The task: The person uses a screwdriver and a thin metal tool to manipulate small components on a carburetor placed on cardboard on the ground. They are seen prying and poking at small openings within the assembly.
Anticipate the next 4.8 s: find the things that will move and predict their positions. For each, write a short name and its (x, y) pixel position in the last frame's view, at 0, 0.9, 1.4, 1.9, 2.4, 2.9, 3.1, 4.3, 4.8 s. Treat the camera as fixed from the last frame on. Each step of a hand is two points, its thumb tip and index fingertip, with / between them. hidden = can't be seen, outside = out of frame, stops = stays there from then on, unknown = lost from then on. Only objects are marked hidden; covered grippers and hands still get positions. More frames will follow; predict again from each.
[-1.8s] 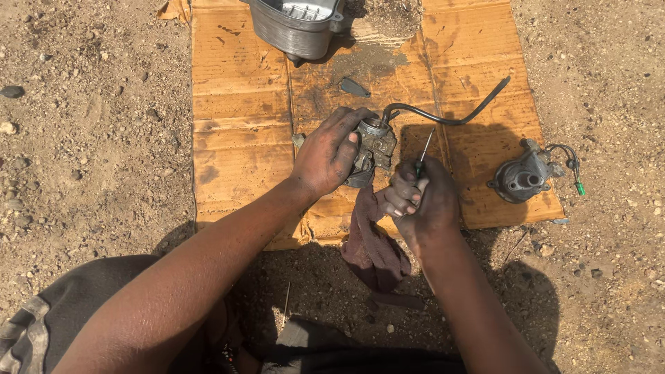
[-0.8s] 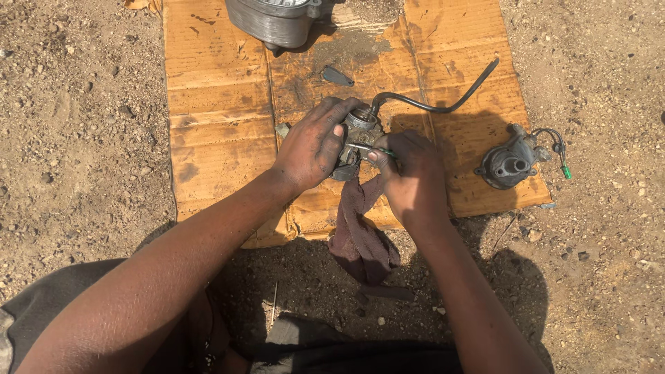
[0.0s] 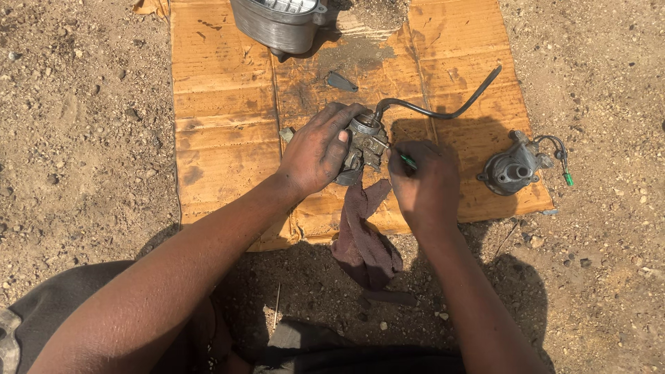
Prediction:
metal carburetor with black hose: (362, 145) (369, 147) (366, 147) (364, 148) (364, 145) (371, 142) (373, 142) (375, 147) (377, 150)
small green-handled screwdriver: (401, 156) (403, 165) (399, 159) (398, 157) (396, 159) (418, 154) (413, 156) (399, 158) hidden
left hand: (348, 129)/(360, 105) (380, 151)/(369, 106) (373, 176)/(366, 111) (375, 171)/(365, 124) (383, 174)/(370, 119) (379, 178)/(370, 117) (381, 179)/(373, 117) (380, 184)/(382, 119) (381, 191)/(384, 122)
right hand: (394, 154)/(396, 150) (398, 156)/(401, 148) (392, 158)/(396, 164) (393, 158)/(397, 163) (393, 156)/(394, 161) (410, 150)/(417, 153) (405, 154)/(412, 154) (394, 152)/(396, 153) (397, 156)/(397, 155)

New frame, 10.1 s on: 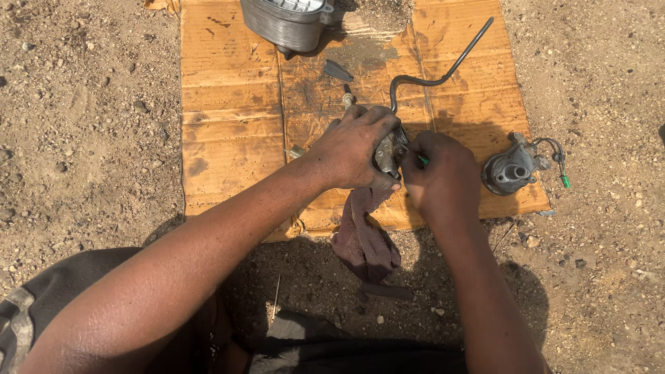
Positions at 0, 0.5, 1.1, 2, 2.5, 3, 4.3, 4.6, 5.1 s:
small green-handled screwdriver: (419, 157) hidden hidden (416, 143) (423, 139) (419, 151) (416, 150) (415, 150) (425, 152)
left hand: (389, 195)/(392, 117) (379, 183)/(395, 115) (388, 188)/(390, 114) stops
right hand: (407, 152)/(412, 152) (404, 157)/(405, 152) (414, 156)/(408, 143) (418, 137)/(424, 139) (427, 132)/(432, 142) (424, 137)/(429, 142) (420, 155)/(417, 146) (418, 156)/(414, 146) (420, 151)/(423, 145)

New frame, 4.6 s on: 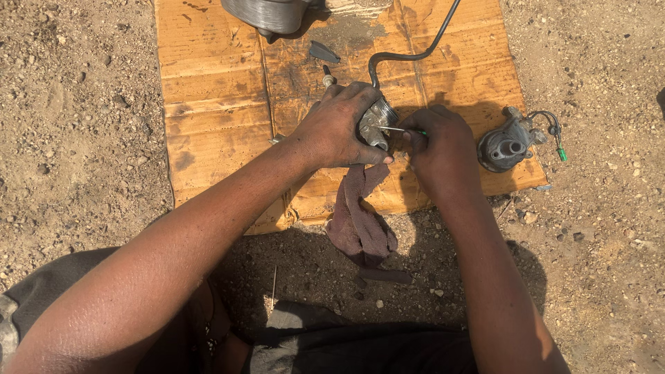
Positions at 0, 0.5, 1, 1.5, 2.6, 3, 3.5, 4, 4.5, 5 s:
right hand: (413, 137)/(409, 127) (416, 132)/(418, 125) (413, 135)/(416, 128) (411, 133)/(416, 127) (407, 131)/(410, 125) (404, 126)/(404, 117) (400, 131)/(391, 118) (397, 141)/(392, 129) (398, 142)/(390, 128) (406, 131)/(394, 116)

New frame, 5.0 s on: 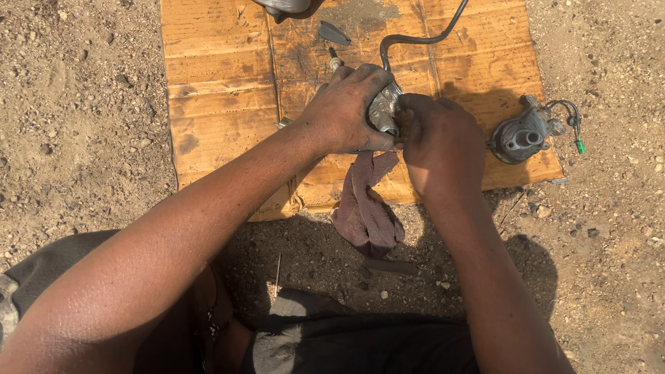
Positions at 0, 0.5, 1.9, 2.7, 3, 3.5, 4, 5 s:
right hand: (416, 117)/(404, 101) (408, 122)/(401, 117) (411, 117)/(402, 107) (413, 118)/(402, 111) (407, 116)/(400, 110) (423, 116)/(405, 107) (417, 115)/(401, 110) (416, 123)/(397, 113)

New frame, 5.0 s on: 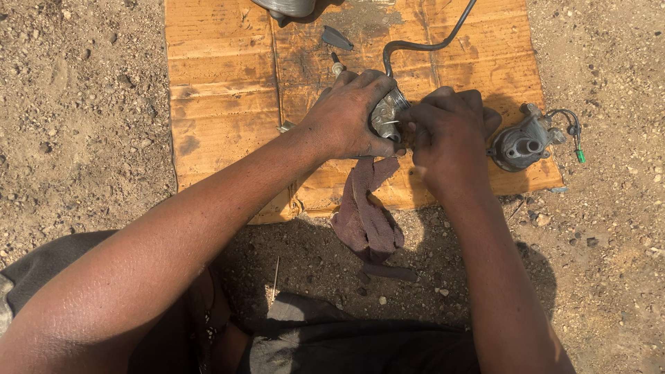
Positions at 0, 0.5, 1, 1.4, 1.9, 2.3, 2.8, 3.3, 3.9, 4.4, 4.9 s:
small green-handled screwdriver: (403, 122) (419, 118) (435, 113) (440, 132) (412, 133) (421, 133) (416, 131) (420, 127) stops
right hand: (418, 127)/(400, 118) (405, 134)/(396, 128) (434, 115)/(443, 113) (434, 134)/(434, 132) (401, 135)/(407, 138) (410, 138)/(423, 136) (412, 134)/(417, 129) (428, 129)/(421, 126) (435, 131)/(426, 125) (431, 129)/(429, 125) (424, 131)/(426, 124)

